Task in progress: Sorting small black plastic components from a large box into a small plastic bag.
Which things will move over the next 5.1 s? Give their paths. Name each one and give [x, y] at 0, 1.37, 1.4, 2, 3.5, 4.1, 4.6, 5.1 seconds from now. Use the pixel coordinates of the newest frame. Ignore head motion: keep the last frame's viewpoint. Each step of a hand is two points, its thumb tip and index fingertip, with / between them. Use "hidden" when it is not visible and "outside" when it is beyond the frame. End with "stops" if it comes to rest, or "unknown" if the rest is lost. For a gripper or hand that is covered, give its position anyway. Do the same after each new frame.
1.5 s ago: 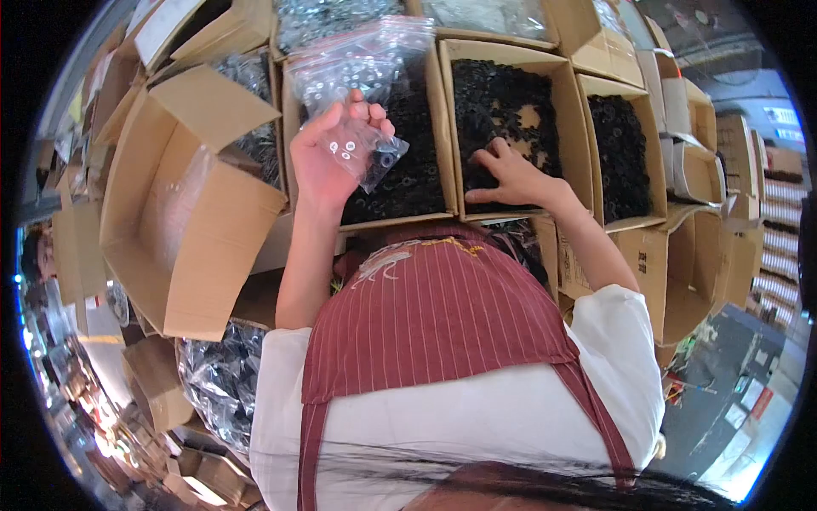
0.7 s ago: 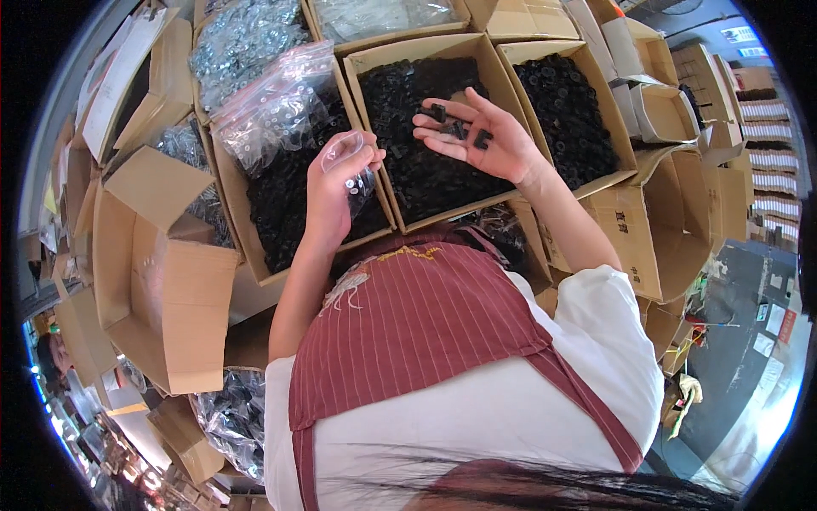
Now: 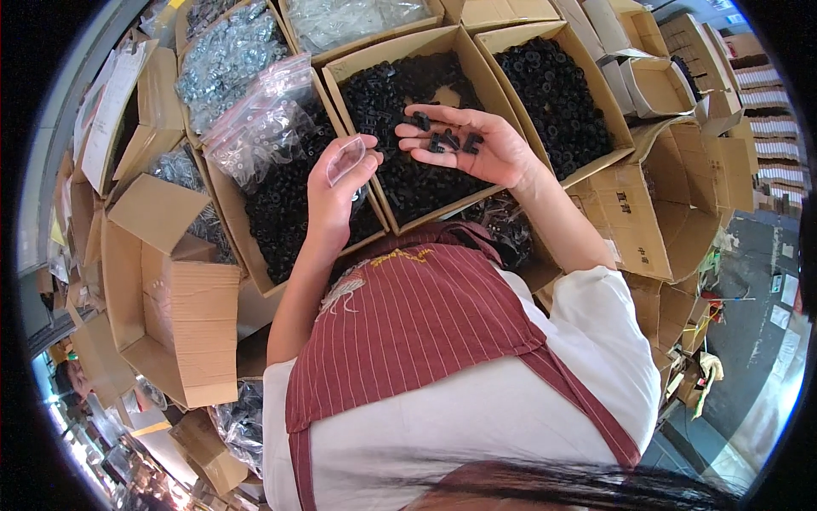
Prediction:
small clear zip bag: [349, 166] [342, 178] [343, 178] [375, 168] [349, 171] [374, 176] [381, 178] [393, 173]
handful of small black plastic parts: [446, 138] hidden hidden [404, 150] [427, 129] [394, 143] [356, 160] hidden
left hand: [372, 158]/[370, 140] [369, 175]/[368, 155] [369, 175]/[367, 155] [405, 176]/[401, 144] [377, 169]/[376, 151] [406, 182]/[402, 151] [409, 178]/[402, 152] [419, 181]/[411, 157]
right hand: [448, 110]/[412, 112] [430, 110]/[428, 105] [424, 107]/[421, 103] [377, 130]/[360, 148] [420, 112]/[392, 107] [369, 165]/[353, 162] [369, 155]/[322, 152] [338, 129]/[302, 129]

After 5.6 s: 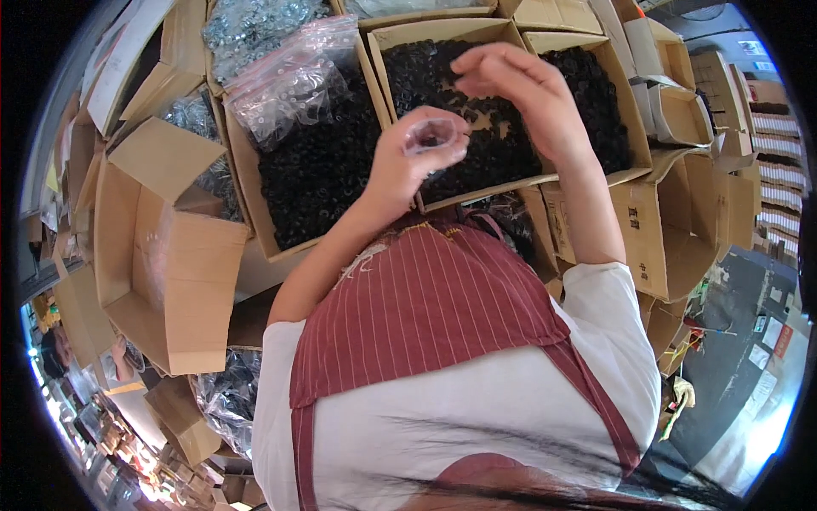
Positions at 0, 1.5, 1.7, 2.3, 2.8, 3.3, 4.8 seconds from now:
small clear zip bag: [430, 137] [422, 140] [428, 128] [437, 132] [445, 142] [452, 148] [451, 145]
handful of round black plastic parts: hidden hidden hidden [593, 120] [578, 116] [491, 136] [475, 122]
left hand: [461, 150]/[462, 127] [452, 152]/[454, 127] [456, 131]/[458, 105] [460, 141]/[463, 120] [466, 153]/[471, 133] [475, 159]/[480, 107] [474, 158]/[473, 125]
right hand: [496, 64]/[466, 63] [583, 80]/[583, 68] [554, 110]/[568, 107] [602, 98]/[585, 99] [584, 95]/[558, 88] [485, 105]/[454, 117] [483, 137]/[447, 106]

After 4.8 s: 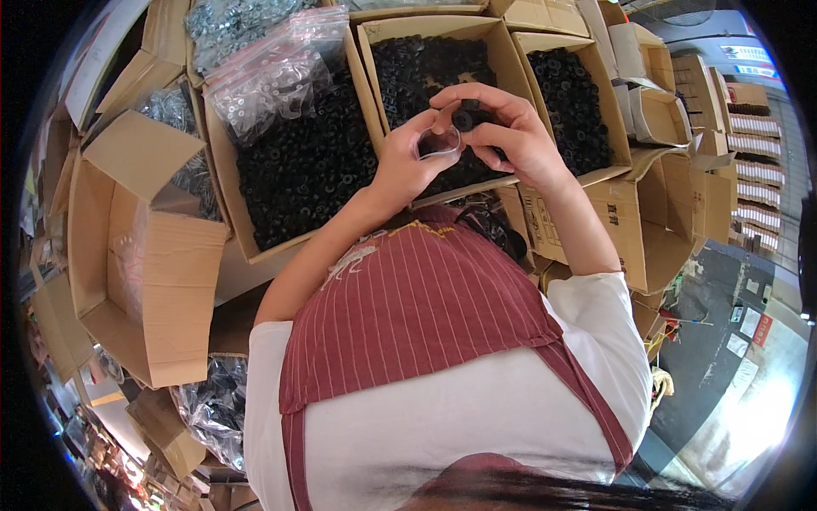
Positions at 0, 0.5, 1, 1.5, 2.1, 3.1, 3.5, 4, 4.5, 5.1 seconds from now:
handful of round black plastic parts: [467, 120] [481, 131] [517, 138] [480, 129] [463, 111] hidden hidden hidden hidden hidden
left hand: [461, 156]/[460, 123] [458, 152]/[457, 121] [450, 144]/[450, 125] [456, 157]/[456, 132] [452, 155]/[451, 120] [459, 166]/[465, 140] [460, 168]/[466, 131] [436, 132]/[443, 122] [438, 138]/[435, 132] [429, 124]/[429, 121]
right hand: [475, 136]/[439, 103] [470, 136]/[426, 105] [524, 84]/[478, 78] [477, 96]/[455, 60] [458, 115]/[440, 62] [476, 160]/[458, 146] [475, 154]/[473, 145] [476, 142]/[478, 132] [464, 139]/[466, 126] [493, 155]/[499, 153]

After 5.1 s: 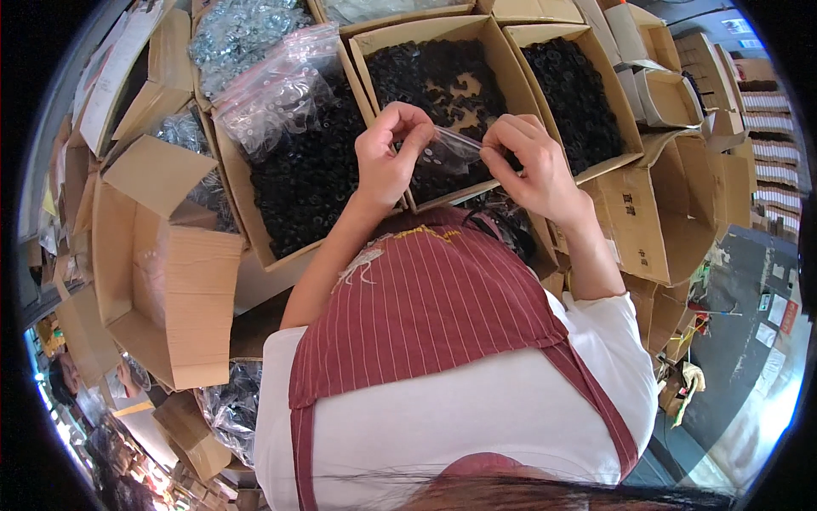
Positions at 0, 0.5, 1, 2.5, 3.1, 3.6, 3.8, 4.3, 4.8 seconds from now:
small clear zip bag: [451, 152] [464, 168] [577, 222] hidden hidden hidden hidden hidden hidden
small clear zip bag: hidden hidden [298, 86] [389, 155] [403, 163] [398, 141] [386, 157] [395, 159] [390, 144]
left hand: [427, 127]/[427, 124] [446, 143]/[446, 140] [309, 89]/[295, 71] [369, 143]/[369, 71] [397, 141]/[374, 154] [398, 161]/[396, 133] [405, 168]/[405, 137] [419, 163]/[394, 126] [403, 165]/[418, 125]
right hand: [492, 152]/[497, 149] [457, 185]/[453, 137] [573, 225]/[573, 209] [394, 169]/[383, 145] [437, 154]/[423, 120] [433, 183]/[394, 163] [430, 185]/[400, 168] [443, 169]/[415, 147] [447, 199]/[419, 188]

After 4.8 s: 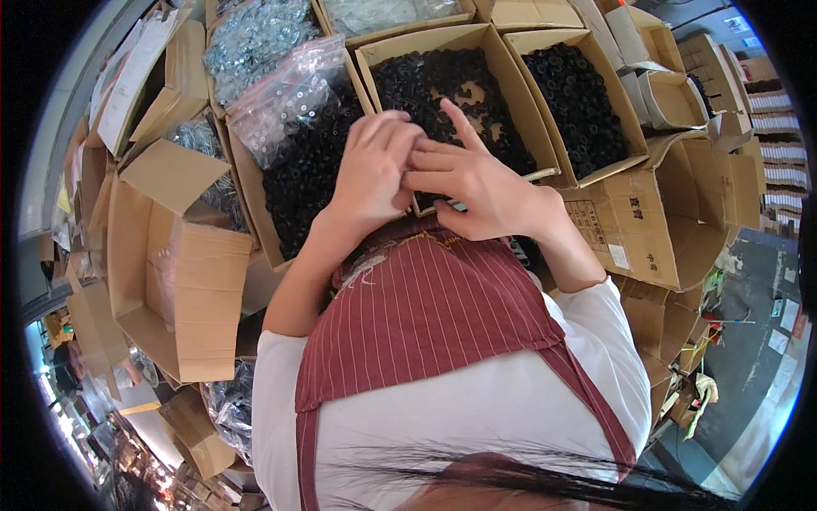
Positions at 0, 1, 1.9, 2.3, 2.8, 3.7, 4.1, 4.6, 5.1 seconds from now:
small clear zip bag: [391, 148] [384, 125] [387, 130] [398, 140] [415, 151] [407, 147] [412, 145] stops
handful of small black plastic parts: hidden hidden [473, 109] [469, 127] [443, 136] [440, 139] [439, 132] stops
left hand: [405, 169]/[417, 130] [412, 123]/[403, 118] [415, 128]/[406, 120] [423, 139]/[415, 126] [442, 155]/[437, 139] [435, 153]/[432, 135] [438, 153]/[434, 123] [440, 152]/[435, 131] [443, 152]/[436, 134]
right hand: [447, 201]/[419, 190] [437, 180]/[435, 141] [479, 91]/[455, 96] [468, 101]/[443, 122] [421, 147]/[414, 140] [419, 155]/[407, 131] [421, 141]/[409, 121] [432, 129]/[412, 121] [432, 139]/[407, 128]

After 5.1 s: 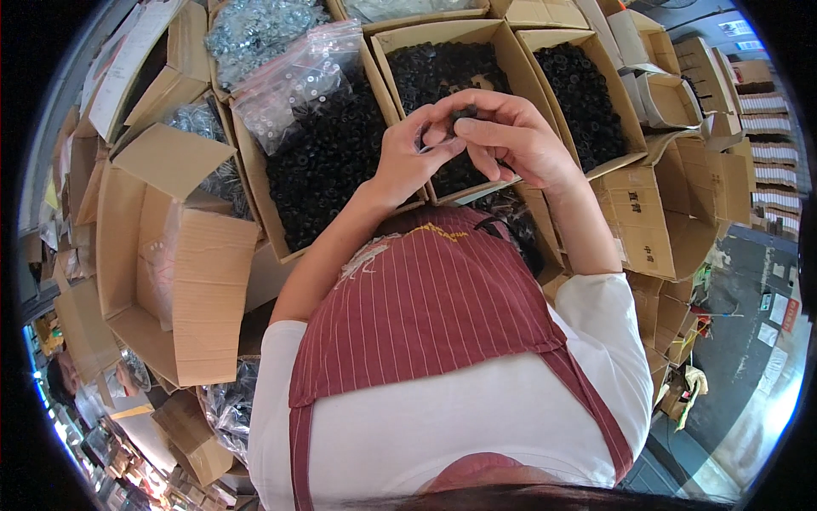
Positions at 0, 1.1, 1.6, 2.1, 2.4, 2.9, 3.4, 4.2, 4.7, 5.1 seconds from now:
small clear zip bag: [435, 137] [434, 137] [436, 136] [429, 135] [429, 132] [422, 129] [415, 124] [429, 133] [430, 131] [424, 136]
handful of small black plastic parts: hidden hidden hidden hidden hidden [498, 108] [481, 98] [453, 101] [463, 96] [457, 115]
left hand: [462, 142]/[455, 124] [460, 147]/[458, 117] [460, 142]/[454, 124] [456, 142]/[452, 131] [455, 138]/[452, 129] [452, 135]/[447, 124] [444, 124]/[435, 116] [455, 133]/[443, 117] [456, 134]/[445, 99] [453, 135]/[447, 111]
right hand: [464, 126]/[437, 114] [454, 107]/[418, 86] [451, 116]/[422, 87] [440, 171]/[430, 127] [452, 164]/[441, 133] [508, 93]/[486, 97] [483, 80]/[461, 73] [449, 109]/[442, 90] [448, 108]/[435, 93] [434, 125]/[422, 109]

